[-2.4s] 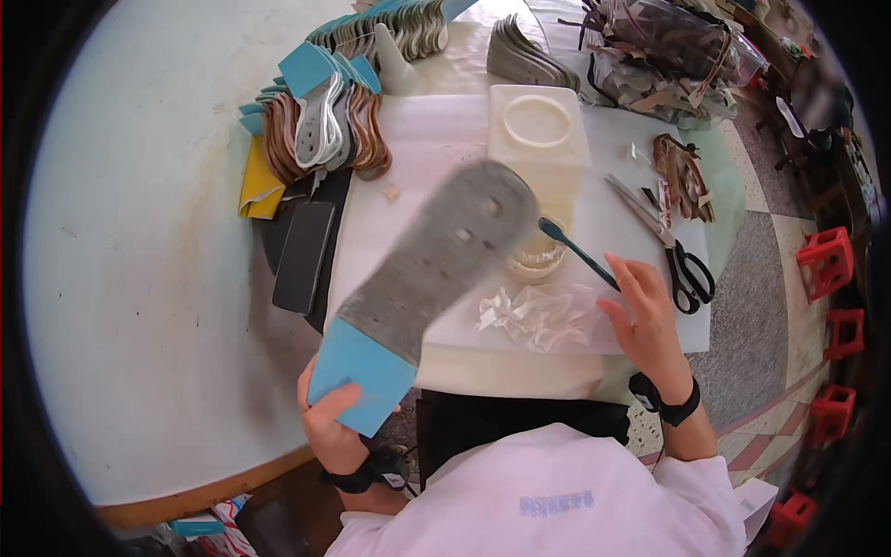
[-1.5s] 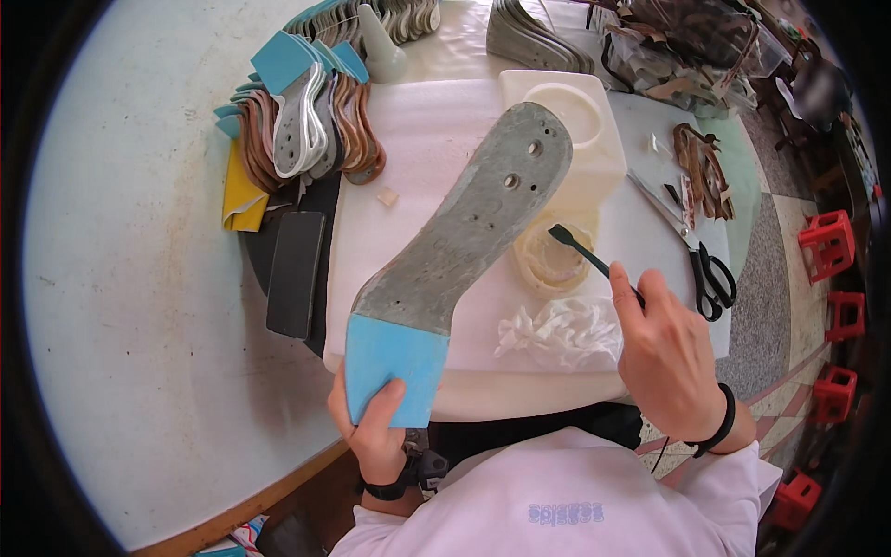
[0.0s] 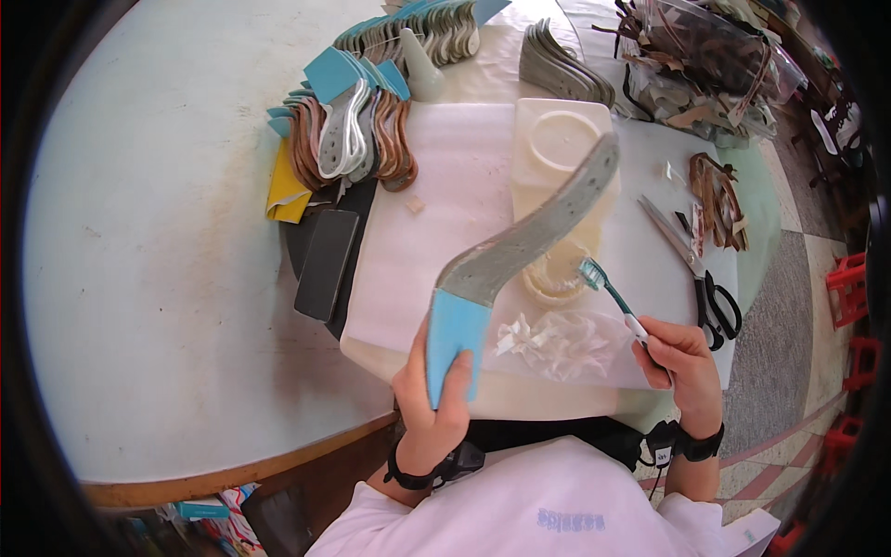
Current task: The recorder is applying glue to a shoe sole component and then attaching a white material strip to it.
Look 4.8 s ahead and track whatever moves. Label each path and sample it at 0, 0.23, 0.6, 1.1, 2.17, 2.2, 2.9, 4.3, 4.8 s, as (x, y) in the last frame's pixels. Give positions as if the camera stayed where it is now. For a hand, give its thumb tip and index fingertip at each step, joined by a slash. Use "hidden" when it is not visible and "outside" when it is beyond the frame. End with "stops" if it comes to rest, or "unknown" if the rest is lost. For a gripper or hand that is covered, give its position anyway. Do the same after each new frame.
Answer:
gray insole stack with blue toe: (504, 256) (537, 263) (574, 268) (608, 272) (596, 271) (595, 270) (603, 274) (586, 291) (575, 298)
teal toothbrush: (624, 308) (642, 298) (630, 328) (672, 316) (677, 312) (668, 321) (639, 337) (680, 329) (677, 331)
left hand: (458, 354)/(435, 309) (487, 361)/(467, 305) (507, 363)/(503, 309) (530, 359)/(549, 304) (511, 354)/(520, 308) (511, 354)/(520, 308) (517, 351)/(521, 311) (485, 359)/(493, 325) (474, 361)/(480, 331)
right hand: (650, 346)/(634, 324) (660, 356)/(646, 327) (657, 377)/(657, 346) (699, 374)/(705, 340) (696, 372)/(707, 336) (693, 373)/(703, 340) (673, 387)/(680, 353) (711, 372)/(722, 343) (709, 371)/(718, 344)

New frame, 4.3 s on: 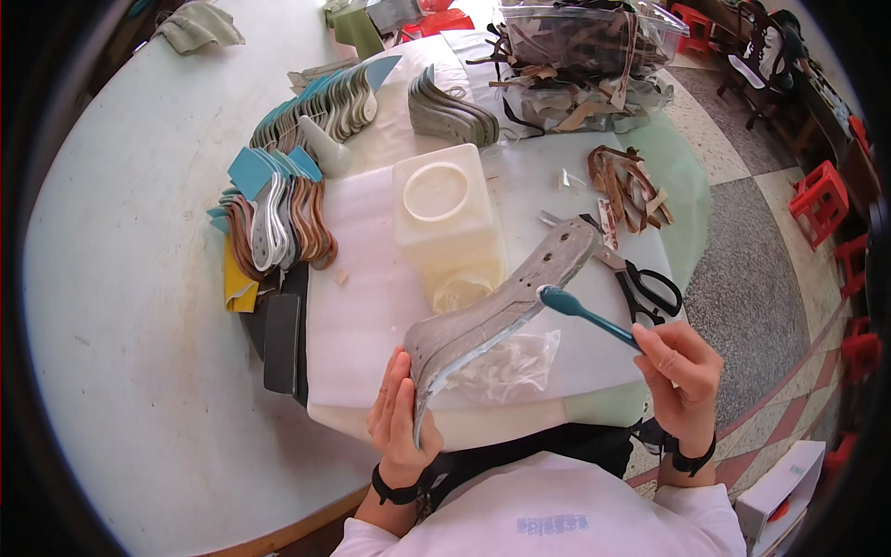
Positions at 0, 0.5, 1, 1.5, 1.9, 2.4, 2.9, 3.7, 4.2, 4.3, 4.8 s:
gray insole stack with blue toe: (487, 319) (479, 328) (481, 329) (486, 330) (515, 332) (561, 315) (575, 310) (521, 336) (494, 311) (485, 307) (461, 308)
teal toothbrush: (606, 324) (603, 327) (627, 300) (638, 288) (626, 252) (651, 298) (649, 306) (563, 408) (529, 390) (534, 371) (581, 322)
left hand: (414, 399)/(403, 370) (405, 402)/(394, 377) (405, 404)/(395, 377) (408, 408)/(400, 380) (436, 407)/(411, 377) (502, 402)/(476, 362) (522, 401)/(490, 350) (462, 407)/(448, 379) (440, 395)/(432, 356) (433, 387)/(421, 351) (412, 379)/(388, 350)
right hand: (644, 357)/(639, 329) (642, 357)/(635, 331) (654, 340)/(651, 311) (664, 329)/(660, 301) (632, 306)/(606, 299) (624, 311)/(619, 329) (643, 302)/(624, 316) (590, 427)/(591, 416) (565, 414)/(565, 398) (568, 400)/(567, 383) (606, 355)/(608, 342)

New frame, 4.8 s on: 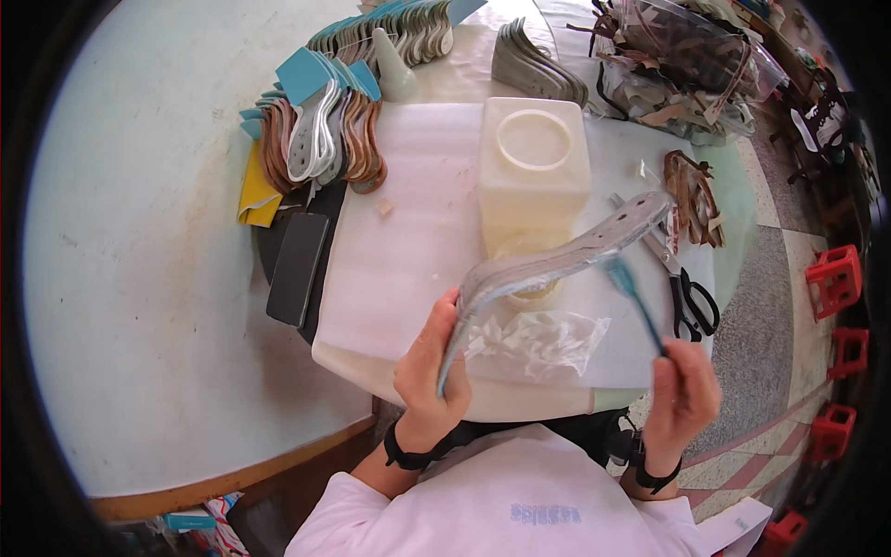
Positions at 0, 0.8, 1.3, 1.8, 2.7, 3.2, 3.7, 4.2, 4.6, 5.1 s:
gray insole stack with blue toe: (529, 272) (417, 231) (425, 247) (456, 260) (524, 261) (543, 271) (557, 282) (558, 290) (557, 285) (550, 290)
teal toothbrush: (646, 319) (579, 287) (578, 283) (596, 295) (592, 369) (598, 377) (620, 360) (647, 322) (646, 287) (654, 276)
left hand: (454, 338)/(439, 301) (376, 353)/(396, 318) (363, 346)/(400, 317) (374, 353)/(417, 333) (426, 350)/(474, 331) (438, 353)/(483, 341) (435, 366)/(482, 358) (439, 364)/(481, 362) (445, 363)/(482, 362) (451, 372)/(456, 367)
right hand: (661, 357)/(666, 345) (615, 326)/(606, 297) (615, 320)/(606, 293) (629, 326)/(625, 310) (615, 390)/(615, 363) (625, 386)/(626, 364) (641, 370)/(643, 346) (661, 338)/(666, 314) (660, 314)/(668, 290) (673, 307)/(683, 283)

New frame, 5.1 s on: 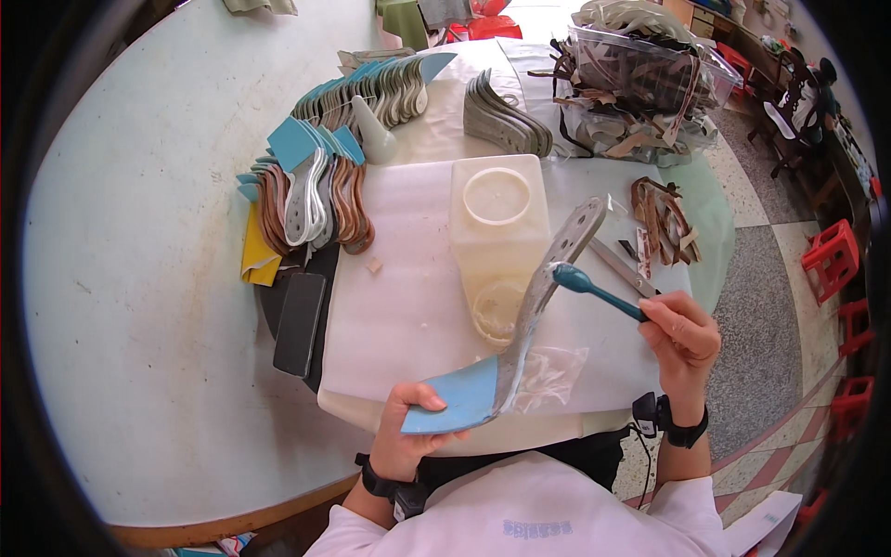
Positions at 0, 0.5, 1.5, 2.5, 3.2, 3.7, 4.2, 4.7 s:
gray insole stack with blue toe: (526, 327) (504, 342) (473, 344) (445, 351) (453, 375) (447, 369) (446, 343) (446, 341)
teal toothbrush: (617, 302) (614, 301) (593, 332) (555, 319) (580, 334) (610, 315) (574, 332) (539, 351)
left hand: (442, 409)/(446, 404) (418, 421)/(435, 407) (378, 414)/(414, 402) (351, 410)/(402, 386) (365, 410)/(405, 399) (364, 409)/(405, 395) stops
right hand: (640, 328)/(644, 305) (636, 328)/(642, 305) (619, 352)/(623, 328) (588, 344)/(588, 343) (609, 349)/(612, 338) (639, 350)/(638, 337) (598, 363)/(603, 340) (574, 366)/(582, 344)

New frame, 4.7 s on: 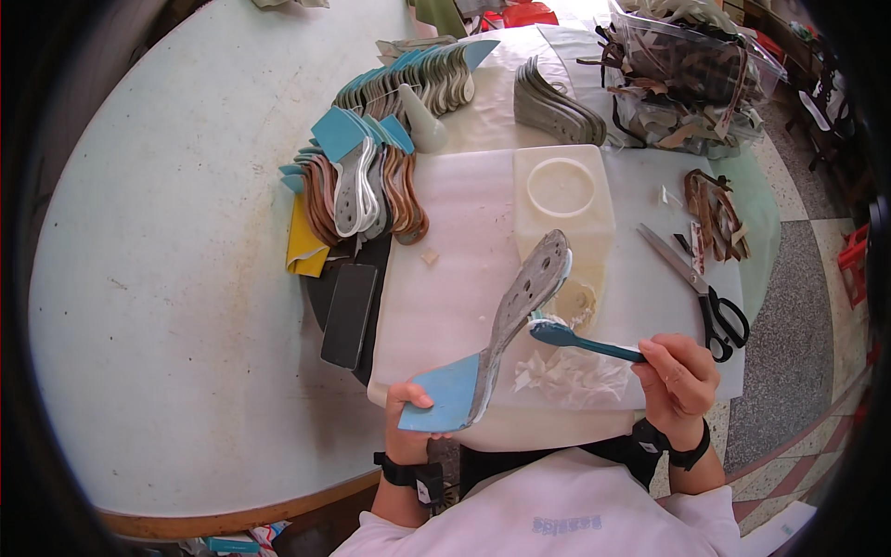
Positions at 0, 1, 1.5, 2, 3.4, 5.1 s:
gray insole stack with blue toe: (501, 334) (511, 338) (510, 338) (511, 341) (502, 361) (445, 334)
teal toothbrush: (601, 348) (570, 373) (576, 369) (577, 369) (680, 333) (675, 332)
left hand: (416, 397)/(459, 385) (419, 399)/(465, 383) (418, 399)/(465, 385) (417, 399)/(462, 386) (417, 403)/(458, 389) (372, 392)/(349, 369)
right hand: (634, 364)/(645, 342) (610, 380)/(613, 359) (618, 374)/(625, 354) (626, 370)/(634, 349) (680, 367)/(685, 340) (697, 383)/(691, 361)

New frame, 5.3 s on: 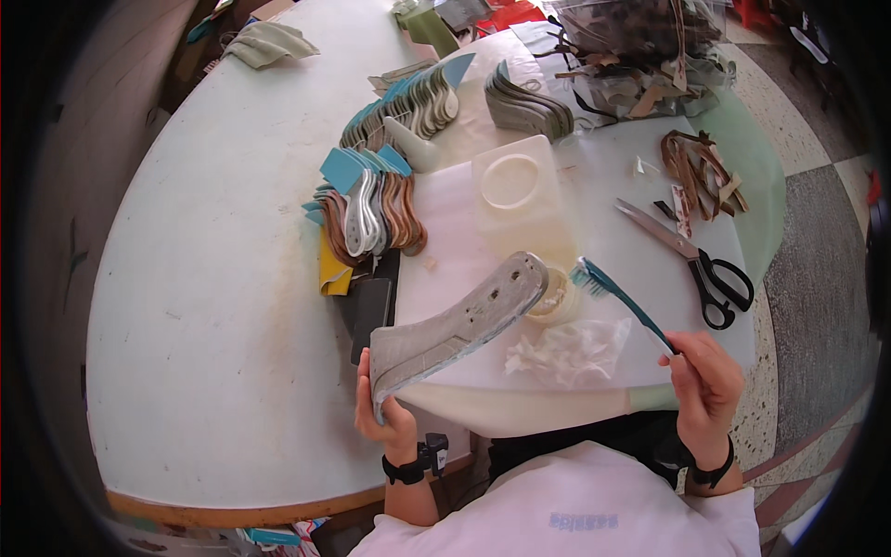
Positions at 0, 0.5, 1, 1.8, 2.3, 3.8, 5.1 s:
gray insole stack with blue toe: (445, 334) (452, 340) (461, 336) (473, 326) (478, 323) (484, 327) (500, 312)
teal toothbrush: (636, 309) (615, 291) (644, 288) (635, 301) (627, 305) (601, 331) (628, 275)
left hand: (377, 391)/(357, 373) (380, 391)/(360, 374) (387, 387)/(367, 368) (403, 379)/(380, 360) (410, 380)/(388, 356) (422, 386)/(400, 364) (445, 386)/(474, 361)
right hand: (675, 359)/(671, 335) (660, 336)/(657, 314) (684, 338)/(684, 311) (672, 341)/(676, 315) (663, 347)/(666, 321) (626, 377)/(625, 355) (649, 326)/(648, 301)

